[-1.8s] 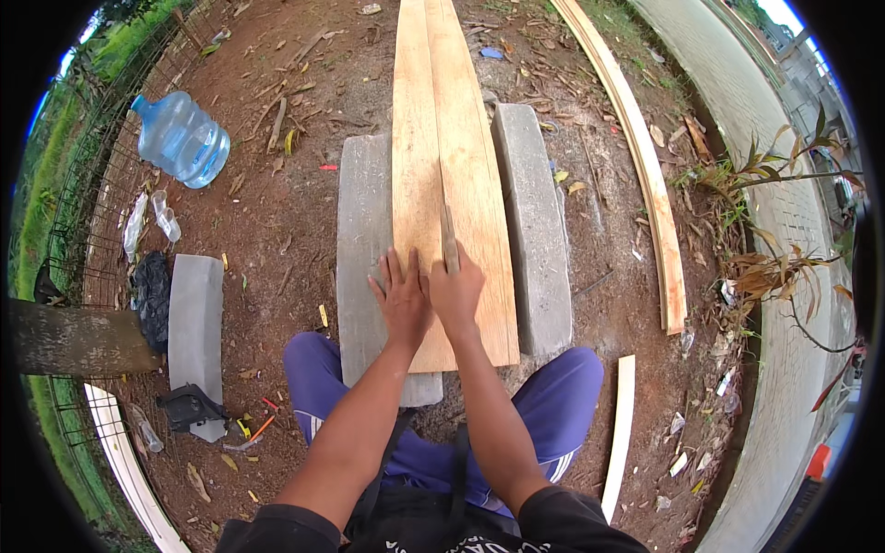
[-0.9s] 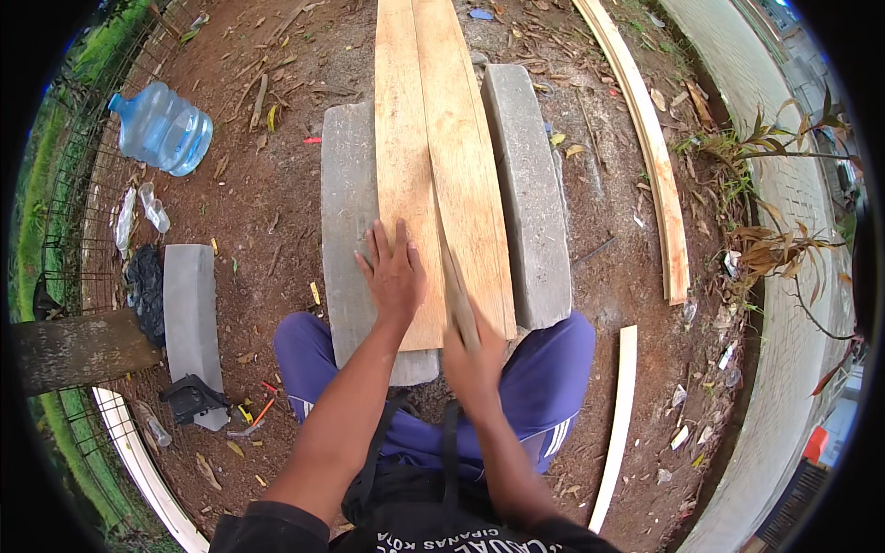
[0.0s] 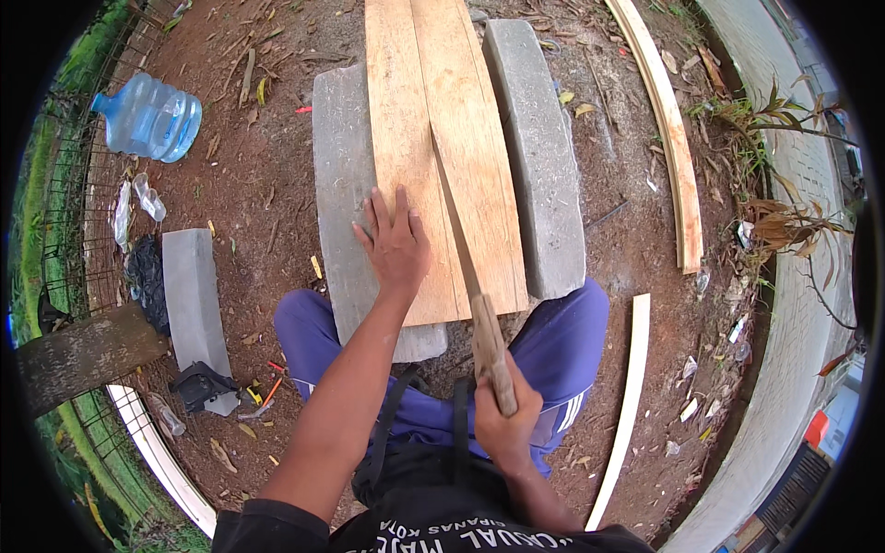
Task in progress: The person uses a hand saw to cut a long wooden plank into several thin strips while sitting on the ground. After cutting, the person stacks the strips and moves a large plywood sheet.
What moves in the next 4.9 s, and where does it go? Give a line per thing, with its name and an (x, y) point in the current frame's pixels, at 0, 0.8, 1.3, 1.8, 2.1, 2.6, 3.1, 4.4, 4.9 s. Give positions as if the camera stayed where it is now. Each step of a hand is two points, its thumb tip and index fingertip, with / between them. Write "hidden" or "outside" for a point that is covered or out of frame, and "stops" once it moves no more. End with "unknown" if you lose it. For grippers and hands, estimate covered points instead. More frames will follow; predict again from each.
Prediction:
hand saw with wooden handle: (477, 290) (443, 186) (446, 187) (447, 196) (451, 235) (454, 249) (461, 277) (525, 267) (539, 272)
right hand: (480, 363)/(494, 321) (436, 226)/(444, 213) (443, 233)/(447, 216) (441, 241)/(448, 224) (454, 294)/(462, 262) (459, 302)/(471, 270) (468, 347)/(481, 312) (521, 341)/(541, 307) (533, 361)/(557, 322)

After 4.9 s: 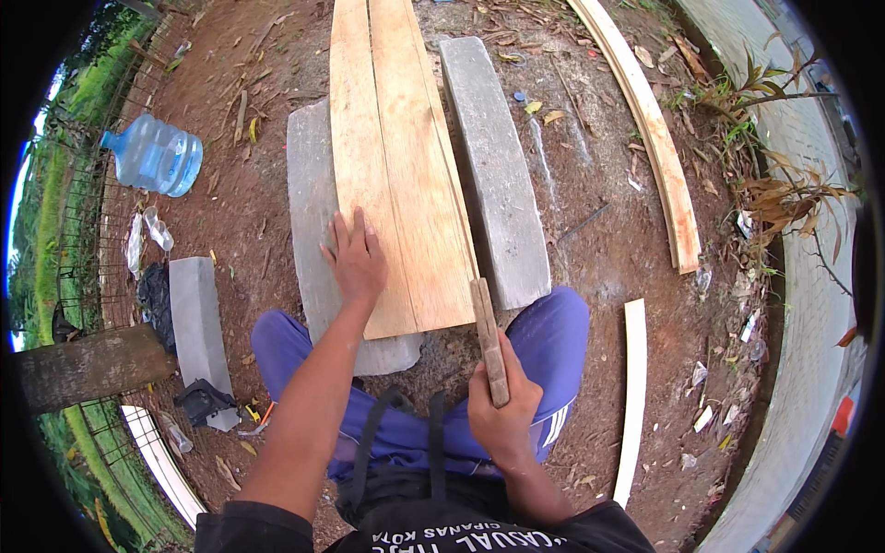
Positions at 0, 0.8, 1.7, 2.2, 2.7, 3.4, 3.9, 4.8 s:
hand saw with wooden handle: (477, 276) (442, 136) (471, 253) (478, 270) (473, 234) (482, 263) (480, 267) (450, 141)
long wide wooden plank: (391, 141) hidden hidden (396, 148) hidden hidden (393, 159) (399, 152)
right hand: (479, 368)/(501, 327) (443, 185)/(448, 172) (464, 311)/(482, 269) (476, 341)/(495, 297) (471, 296)/(486, 259) (482, 324)/(496, 280) (487, 337)/(495, 291) (449, 183)/(456, 167)

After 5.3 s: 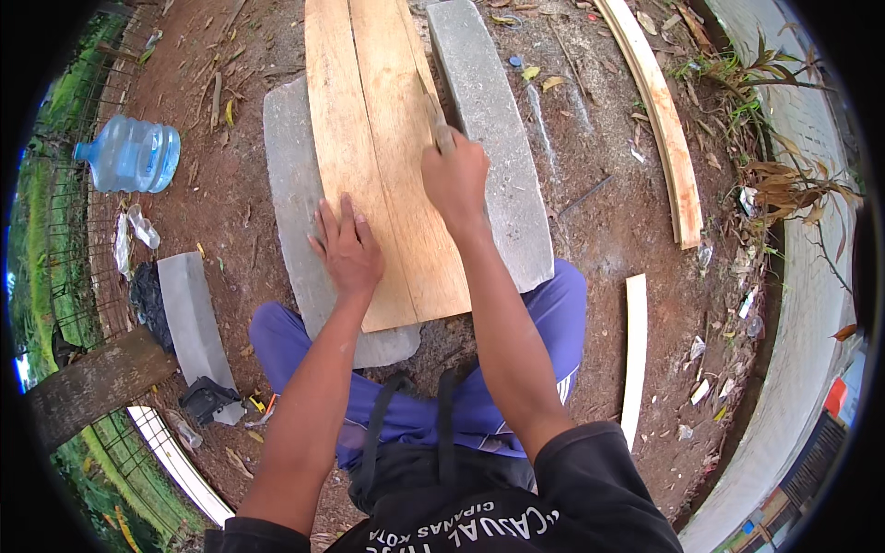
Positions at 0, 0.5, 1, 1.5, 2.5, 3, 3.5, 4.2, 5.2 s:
hand saw with wooden handle: (436, 118) (433, 161) (449, 238) (472, 268) (486, 291) (477, 278) (465, 241) (493, 307) (442, 193)
right hand: (434, 168)/(442, 145) (448, 223)/(456, 196) (455, 303)/(471, 257) (470, 342)/(491, 295) (495, 371)/(511, 328) (485, 354)/(499, 309) (472, 307)/(485, 272) (499, 390)/(512, 352) (440, 227)/(456, 194)

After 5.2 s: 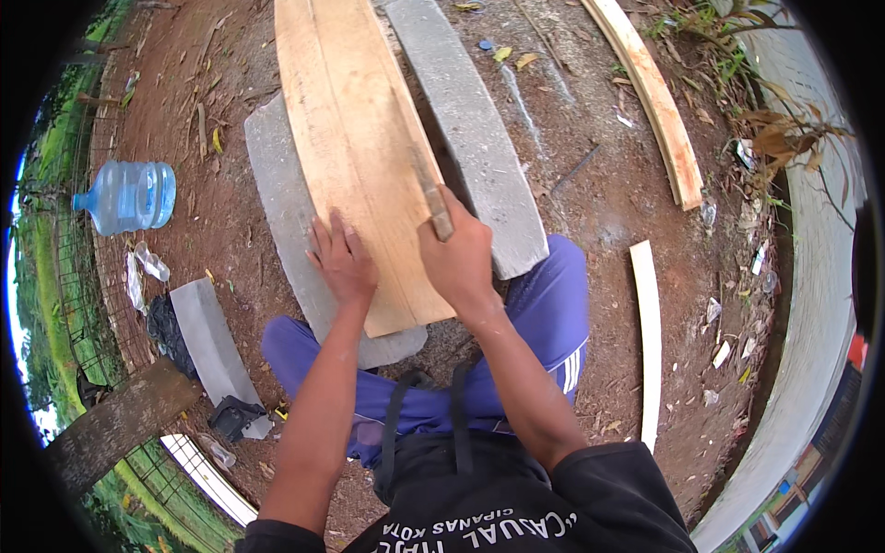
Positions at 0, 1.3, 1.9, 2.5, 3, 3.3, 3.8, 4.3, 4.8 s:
hand saw with wooden handle: (427, 187) (483, 313) (485, 299) (472, 280) (476, 301) (455, 254) (450, 229) (441, 205) (436, 193)
long wide wooden plank: (353, 131) hidden hidden hidden hidden (361, 160) stops
right hand: (429, 220)/(443, 186) (488, 381)/(506, 334) (487, 370)/(503, 327) (478, 343)/(493, 301) (482, 371)/(497, 326) (462, 305)/(471, 272) (457, 294)/(471, 257) (450, 259)/(457, 227) (445, 250)/(456, 219)

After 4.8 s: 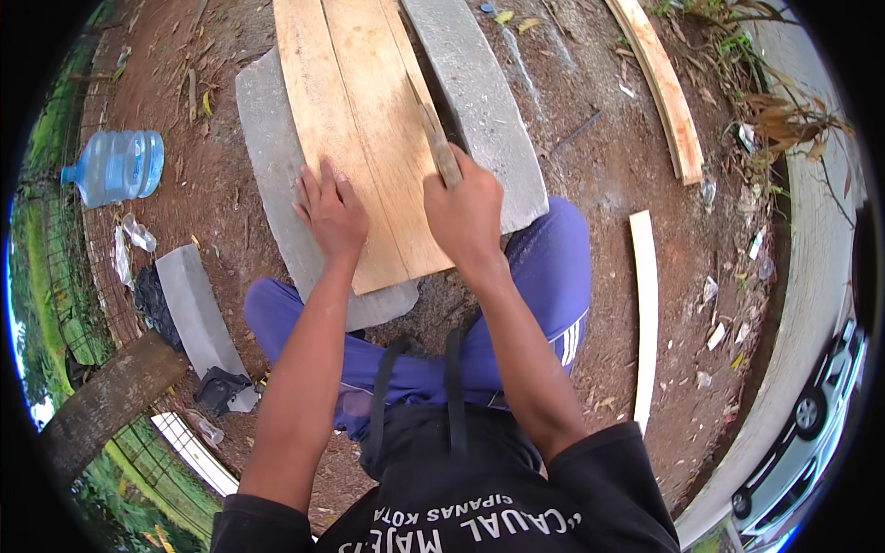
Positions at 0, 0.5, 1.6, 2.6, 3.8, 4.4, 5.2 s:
hand saw with wooden handle: (434, 138) (434, 150) (443, 158) (439, 161) (464, 256) (492, 312) (462, 213)
right hand: (441, 198)/(454, 167) (439, 203)/(452, 169) (452, 225)/(462, 185) (445, 222)/(456, 189) (469, 314)/(488, 265) (498, 391)/(517, 345) (472, 285)/(484, 243)

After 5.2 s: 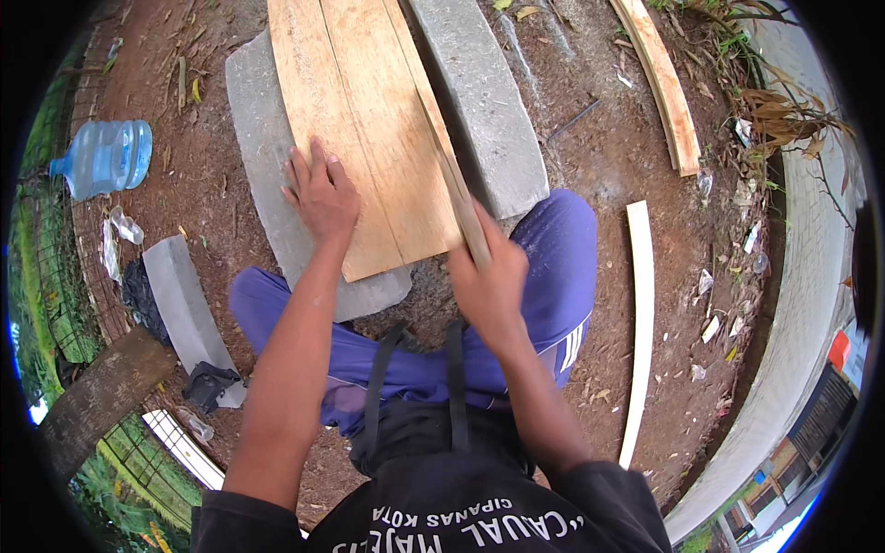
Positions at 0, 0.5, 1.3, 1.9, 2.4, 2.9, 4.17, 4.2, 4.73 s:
hand saw with wooden handle: (456, 191) (466, 228) (448, 184) (458, 178) (450, 149) (431, 123) (485, 275) (479, 248) (481, 287)
long wide wooden plank: hidden hidden (339, 57) (318, 13) outside outside (334, 44) (337, 46) (340, 61)
right hand: (467, 267)/(480, 222) (474, 297)/(490, 252) (449, 231)/(471, 188) (478, 247)/(468, 239) (457, 196)/(446, 197) (482, 195)/(499, 171) (497, 377)/(506, 395) (489, 337)/(497, 358) (500, 370)/(502, 385)

